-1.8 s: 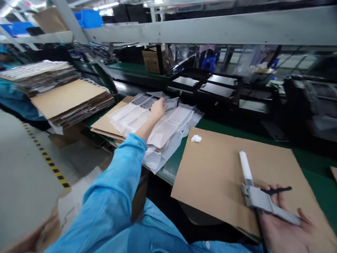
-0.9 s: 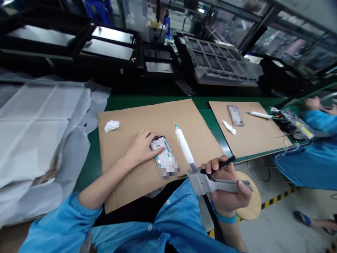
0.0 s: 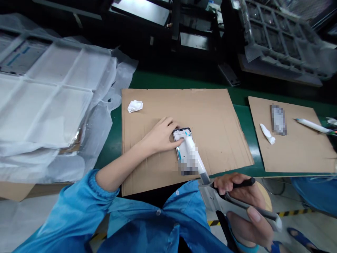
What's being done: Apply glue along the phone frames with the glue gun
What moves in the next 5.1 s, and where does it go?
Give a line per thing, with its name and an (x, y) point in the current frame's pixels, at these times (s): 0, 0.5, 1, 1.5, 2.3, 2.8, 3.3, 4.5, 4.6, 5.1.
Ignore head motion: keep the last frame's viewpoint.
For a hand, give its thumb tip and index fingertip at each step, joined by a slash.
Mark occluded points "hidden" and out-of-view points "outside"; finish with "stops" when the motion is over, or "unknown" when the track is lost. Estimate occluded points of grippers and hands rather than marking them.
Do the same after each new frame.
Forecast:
grey glue gun with white syringe: (212, 196) (236, 195) (255, 204) (228, 199) (213, 188) (215, 186) (214, 184) (211, 186) (210, 187) (206, 188)
black-edged silver phone frame: (186, 150) (184, 148) (180, 132) (185, 137) (188, 146) stops
left hand: (182, 140)/(179, 131) (180, 146)/(193, 149) (167, 128)/(180, 131) (185, 134)/(180, 118) (184, 135)/(184, 124) (185, 136)/(185, 125) stops
right hand: (255, 211)/(235, 186) (299, 219)/(277, 190) (319, 225)/(288, 192) (282, 215)/(258, 183) (250, 196)/(237, 177) (254, 189)/(239, 171) (257, 187)/(239, 170) (243, 184)/(239, 180) (242, 184)/(239, 180) (236, 185)/(233, 183)

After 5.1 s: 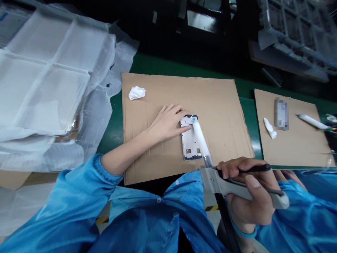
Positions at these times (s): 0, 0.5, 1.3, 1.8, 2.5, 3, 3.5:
grey glue gun with white syringe: (212, 179) (213, 180) (213, 181) (216, 181) (225, 177) stops
right hand: (245, 176)/(240, 174) (244, 177)/(241, 174) (247, 179)/(242, 177) (252, 179)/(247, 175) (260, 173)/(252, 171) (265, 170)/(254, 170) (264, 172)/(254, 170)

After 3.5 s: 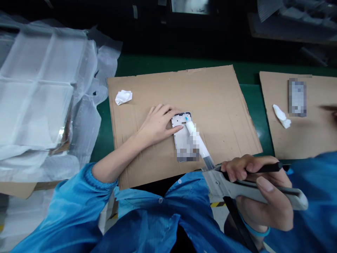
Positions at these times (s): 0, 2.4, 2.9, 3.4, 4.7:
grey glue gun with white syringe: (216, 183) hidden hidden (222, 178) (212, 185)
black-edged silver phone frame: (185, 137) (149, 39) stops
black-edged silver phone frame: hidden outside outside (128, 94) (177, 141)
left hand: (180, 125)/(180, 114) outside (21, 58)/outside (100, 88)/(117, 85) (185, 132)/(181, 118)

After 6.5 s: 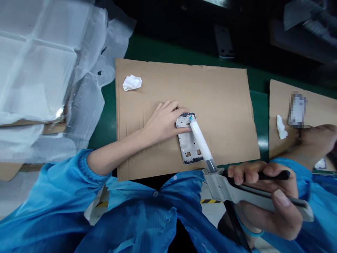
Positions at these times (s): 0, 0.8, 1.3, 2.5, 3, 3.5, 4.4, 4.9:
grey glue gun with white syringe: (216, 184) (216, 185) (215, 185) hidden hidden (223, 186) hidden hidden

